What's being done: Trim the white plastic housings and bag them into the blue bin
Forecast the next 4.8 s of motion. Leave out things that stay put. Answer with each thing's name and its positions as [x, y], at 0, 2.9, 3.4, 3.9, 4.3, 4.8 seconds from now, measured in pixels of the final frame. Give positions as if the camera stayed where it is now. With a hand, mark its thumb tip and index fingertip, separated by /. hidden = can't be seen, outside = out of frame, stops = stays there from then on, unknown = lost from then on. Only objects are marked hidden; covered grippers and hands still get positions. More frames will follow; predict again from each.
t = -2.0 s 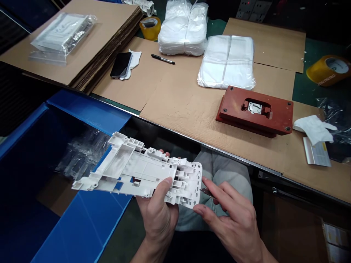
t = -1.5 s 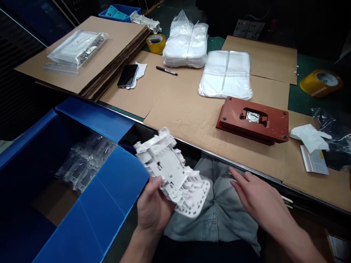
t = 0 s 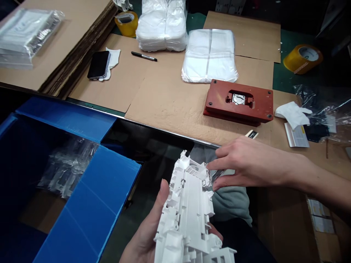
white plastic housing: [189, 216] [258, 213] [232, 200] [213, 196] [214, 204] [214, 229]
beige utility knife: [233, 152] hidden hidden [245, 197] [238, 193] [235, 235]
metal plate with yellow strips: hidden hidden hidden [218, 185] [214, 193] [214, 226]
left hand: [161, 178]/[215, 215] [237, 178]/[270, 188] [215, 175]/[228, 172] [199, 175]/[211, 168] [201, 182]/[210, 177] [225, 243]/[210, 203]

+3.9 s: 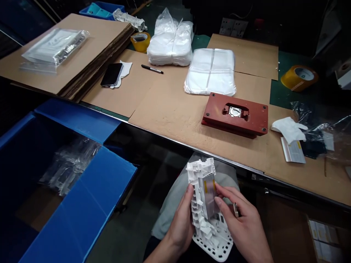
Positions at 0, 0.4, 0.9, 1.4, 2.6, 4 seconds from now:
white plastic housing: [204, 206] [205, 214] [204, 242] [205, 238] [203, 238] [204, 232]
beige utility knife: [236, 209] [229, 204] [225, 250] [227, 247] [223, 245] [224, 239]
metal plate with yellow strips: [210, 195] [205, 203] [204, 238] [204, 234] [202, 230] [204, 226]
left hand: [192, 183]/[205, 177] [193, 190]/[203, 186] [213, 258]/[202, 214] [212, 252]/[192, 202] [212, 257]/[200, 213] [214, 250]/[202, 209]
right hand: [217, 200]/[212, 186] [213, 209]/[202, 197] [207, 247]/[204, 220] [208, 247]/[206, 215] [206, 241]/[204, 216] [207, 234]/[204, 214]

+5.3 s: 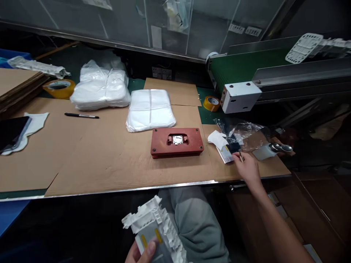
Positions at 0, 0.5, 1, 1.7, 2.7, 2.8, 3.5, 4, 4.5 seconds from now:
white plastic housing: hidden hidden hidden [172, 172] [162, 231] [159, 233] [162, 247] stops
beige utility knife: [241, 157] [242, 140] [248, 189] [222, 203] [235, 247] [230, 250] [198, 242] [198, 241] [200, 239]
dark strip of gasket stickers: [234, 145] [233, 141] [239, 155] [203, 178] [201, 174] stops
dark square gasket sticker: hidden hidden hidden hidden [208, 233] [200, 245] [164, 252] [164, 251] [166, 247]
right hand: [228, 156]/[228, 156] [238, 139]/[241, 139] [240, 168]/[239, 169] [210, 189]/[207, 186] [219, 238]/[215, 235] [210, 248]/[209, 242] [173, 248]/[180, 237] [172, 247]/[180, 236] [176, 242]/[183, 229]

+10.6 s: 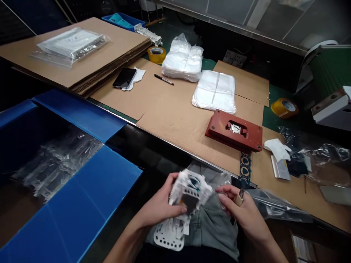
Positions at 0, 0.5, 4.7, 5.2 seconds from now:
white plastic housing: [184, 207] [205, 202] hidden hidden
beige utility knife: [239, 200] [244, 227] outside outside
left hand: [186, 208]/[185, 175] [195, 213]/[208, 195] unknown
right hand: [221, 194]/[217, 192] [226, 228]/[221, 231] outside outside

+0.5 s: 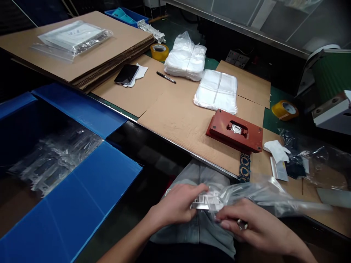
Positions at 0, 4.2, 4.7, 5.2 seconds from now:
beige utility knife: [242, 225] outside outside [293, 177]
white plastic housing: hidden outside outside [213, 130]
right hand: [225, 225]/[219, 229] outside outside [272, 166]/[258, 145]

